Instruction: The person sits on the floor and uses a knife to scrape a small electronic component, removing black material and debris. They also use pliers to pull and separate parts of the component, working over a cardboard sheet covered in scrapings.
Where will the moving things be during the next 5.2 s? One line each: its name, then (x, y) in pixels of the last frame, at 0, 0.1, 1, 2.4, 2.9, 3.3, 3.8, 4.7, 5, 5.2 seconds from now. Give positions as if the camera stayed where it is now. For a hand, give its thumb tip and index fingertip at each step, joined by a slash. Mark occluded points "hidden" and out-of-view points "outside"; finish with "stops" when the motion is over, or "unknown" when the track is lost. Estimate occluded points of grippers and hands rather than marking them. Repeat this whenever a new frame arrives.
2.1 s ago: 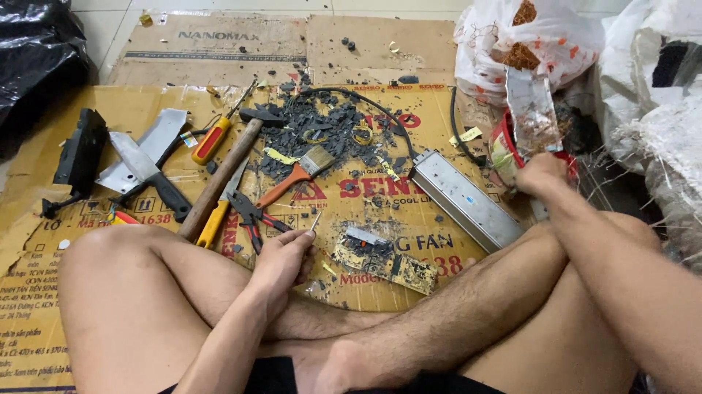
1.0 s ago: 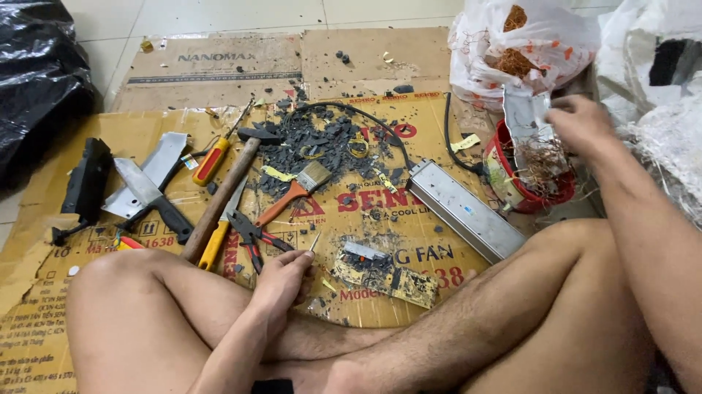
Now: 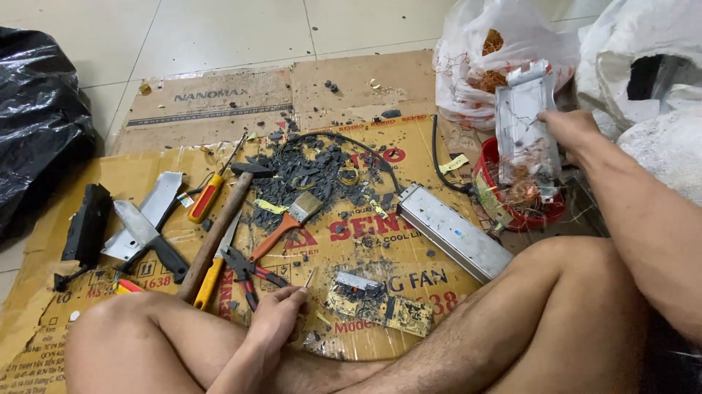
bent silver metal casing cover: (524, 129) (532, 127) (527, 103) (454, 120) (436, 128) (433, 144) stops
small amber-handled screwdriver: (305, 287) (307, 283) (300, 278) (301, 281) (302, 282) (303, 307) (313, 321) (319, 317) (320, 316) (319, 308)
yellow circuit board with black residue: (380, 304) (380, 304) (380, 304) (380, 304) (380, 304) (365, 288) (363, 288) (360, 286) (363, 288) (371, 283)
tangle of copper wire scraps: (524, 187) (519, 184) (509, 185) stops
left hand: (304, 291)/(311, 295) (305, 286)/(308, 286) (301, 283)/(296, 276) (302, 285)/(299, 282) (302, 287)/(300, 283) (310, 305)/(309, 295) (316, 320)/(320, 307) (327, 325)/(330, 318) (318, 324)/(323, 310) (317, 318)/(320, 307)
right hand: (543, 123)/(550, 130) (542, 126)/(557, 126) (552, 112)/(562, 90) (475, 117)/(465, 119) (442, 142)/(434, 149) (353, 301)/(360, 271) (356, 296)/(359, 272) (352, 299)/(353, 274) (354, 301)/(356, 278) (362, 288)/(362, 268)

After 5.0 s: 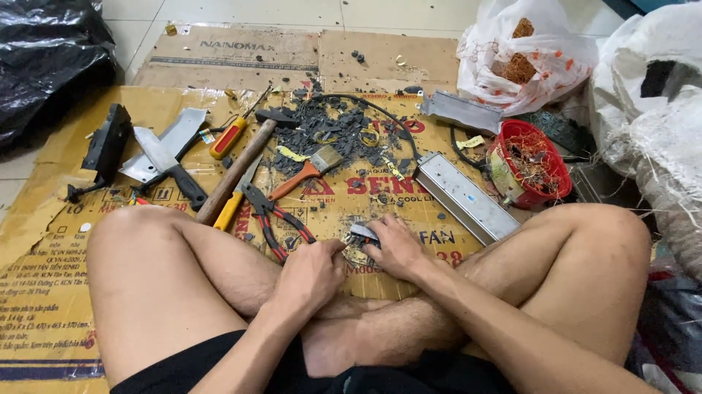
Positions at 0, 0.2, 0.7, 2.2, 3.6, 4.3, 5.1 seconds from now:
small amber-handled screwdriver: (340, 251) (340, 244) (342, 246) (321, 242) hidden hidden hidden
yellow circuit board with black residue: (375, 242) (383, 238) (382, 241) (380, 241) (389, 245) (390, 238) (395, 246)
left hand: (338, 256)/(342, 247) (337, 251)/(339, 245) (339, 249)/(342, 242) (336, 244)/(342, 239) (350, 249)/(352, 244) (350, 255)/(354, 255) (347, 242)/(341, 248)
right hand: (366, 251)/(369, 232) (374, 241)/(376, 223) (378, 244)/(377, 227) (372, 231)/(384, 224) (367, 256)/(380, 233) (372, 252)/(379, 224) (370, 280)/(377, 230)

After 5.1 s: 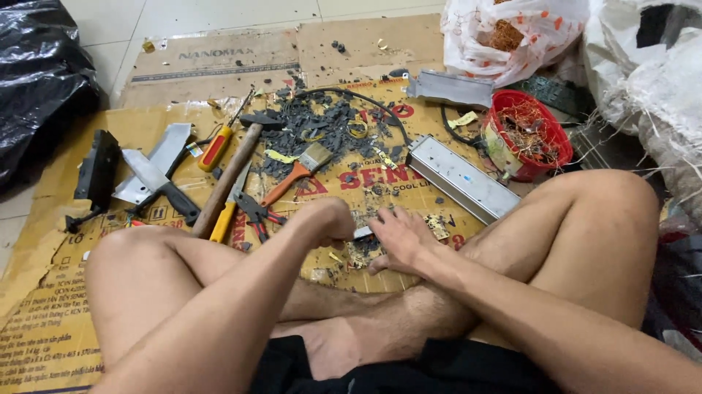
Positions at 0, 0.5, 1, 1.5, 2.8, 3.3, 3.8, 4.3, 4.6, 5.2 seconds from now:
small amber-handled screwdriver: hidden hidden (310, 238) (321, 251) (321, 251) (321, 251) (321, 251) (321, 251) (321, 251) (327, 233)
red and black pliers: (258, 213) (258, 213) (258, 213) (264, 212) (324, 205) (329, 213) (343, 232) (340, 233) (273, 216) (258, 213)
yellow circuit board with black residue: (393, 236) (391, 233) (386, 219) (392, 215) (385, 205) (384, 205) (386, 214) (374, 225) (366, 223) (366, 223)
small dark electronic component: hidden hidden hidden hidden hidden hidden hidden (367, 204) (370, 212) (379, 212)
left hand: (344, 239)/(338, 246) (343, 245)/(344, 241) (315, 242)/(310, 241) (285, 221)/(269, 231) (305, 213)/(320, 170) (331, 240)/(318, 220) (359, 232)/(350, 244) (350, 242)/(346, 256) (288, 215)/(282, 220) (335, 249)/(326, 232)
right hand: (372, 274)/(373, 223) (374, 258)/(374, 215) (364, 239)/(382, 195) (385, 239)/(377, 194) (382, 227)/(384, 191) (380, 222)/(385, 189) (383, 215)/(390, 197) (381, 201)/(373, 198) (374, 211)/(365, 206) (379, 212)/(382, 218)

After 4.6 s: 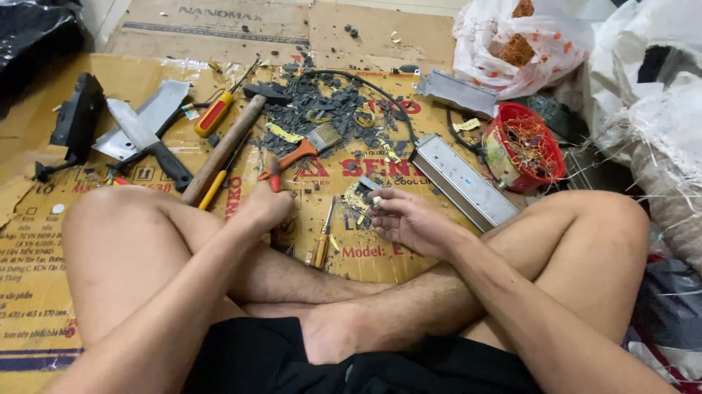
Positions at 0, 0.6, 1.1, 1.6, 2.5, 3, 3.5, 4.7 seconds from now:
small amber-handled screwdriver: (324, 235) (336, 215) (341, 219) (337, 218) (342, 213) (342, 211) stops
red and black pliers: (274, 192) (261, 187) stops
small dark electronic component: (376, 201) (384, 203) (366, 210) (351, 214) (349, 222) (346, 220) (346, 218) (351, 221)
left hand: (289, 193)/(281, 198) (334, 234)/(326, 216) (338, 229)/(328, 218) (349, 221)/(346, 209) (350, 229)/(343, 215) (338, 221)/(344, 214) (335, 221)/(342, 207) (344, 219)/(347, 213)
right hand: (382, 201)/(372, 195) (384, 203)/(387, 209) (368, 208)/(366, 217) (359, 212)/(354, 211) (357, 221)/(358, 228) (357, 216)/(356, 226) (356, 211)/(351, 213) (356, 217)/(347, 226)

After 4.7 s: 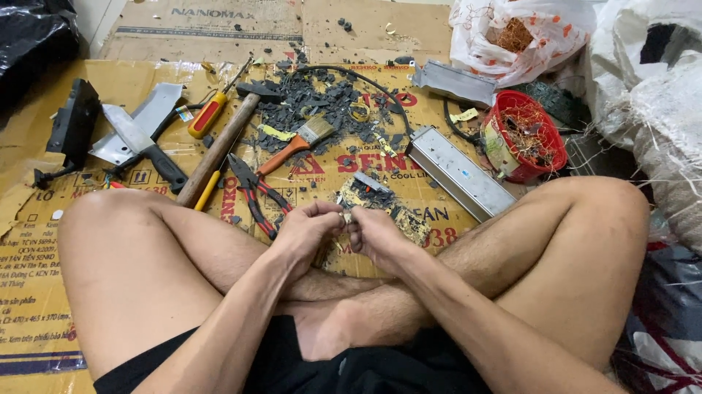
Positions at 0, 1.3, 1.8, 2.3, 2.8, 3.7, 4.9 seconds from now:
small amber-handled screwdriver: (337, 205) hidden hidden hidden (335, 210) (333, 234) hidden
small dark electronic component: (347, 218) (332, 212) (333, 206) (334, 211) (347, 225) (345, 226) (342, 218)
strip of pale yellow tape: hidden (343, 204) (351, 199) (405, 161) (416, 181) stops
left hand: (339, 215)/(342, 210) (324, 202)/(332, 200) (323, 208)/(333, 196) (326, 218)/(340, 200) (339, 227)/(336, 210) (329, 244)/(325, 243) (342, 231)/(335, 234)
right hand: (352, 213)/(343, 222) (355, 198)/(342, 205) (368, 190)/(361, 200) (406, 167)/(394, 166) (350, 225)/(353, 224) (346, 229)/(347, 222) (349, 223)/(352, 219)

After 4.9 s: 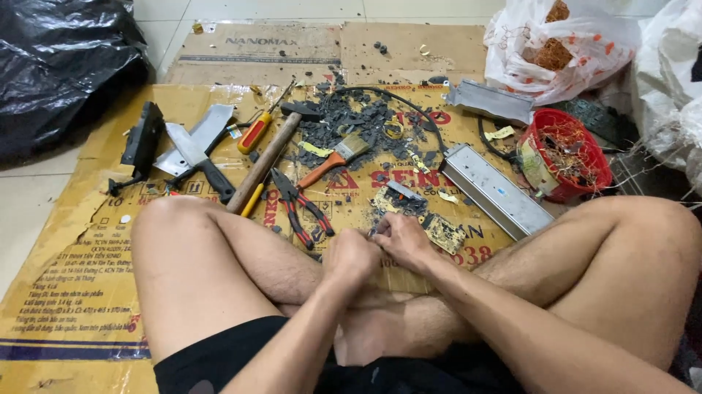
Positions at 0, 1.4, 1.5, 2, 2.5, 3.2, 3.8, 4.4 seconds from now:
left hand: (373, 244)/(367, 247) (363, 238)/(367, 231) (364, 236)/(365, 230) (367, 241)/(355, 229) (354, 231)/(353, 229) (377, 242)/(365, 243) (375, 250)/(369, 250) (374, 246)/(375, 245)

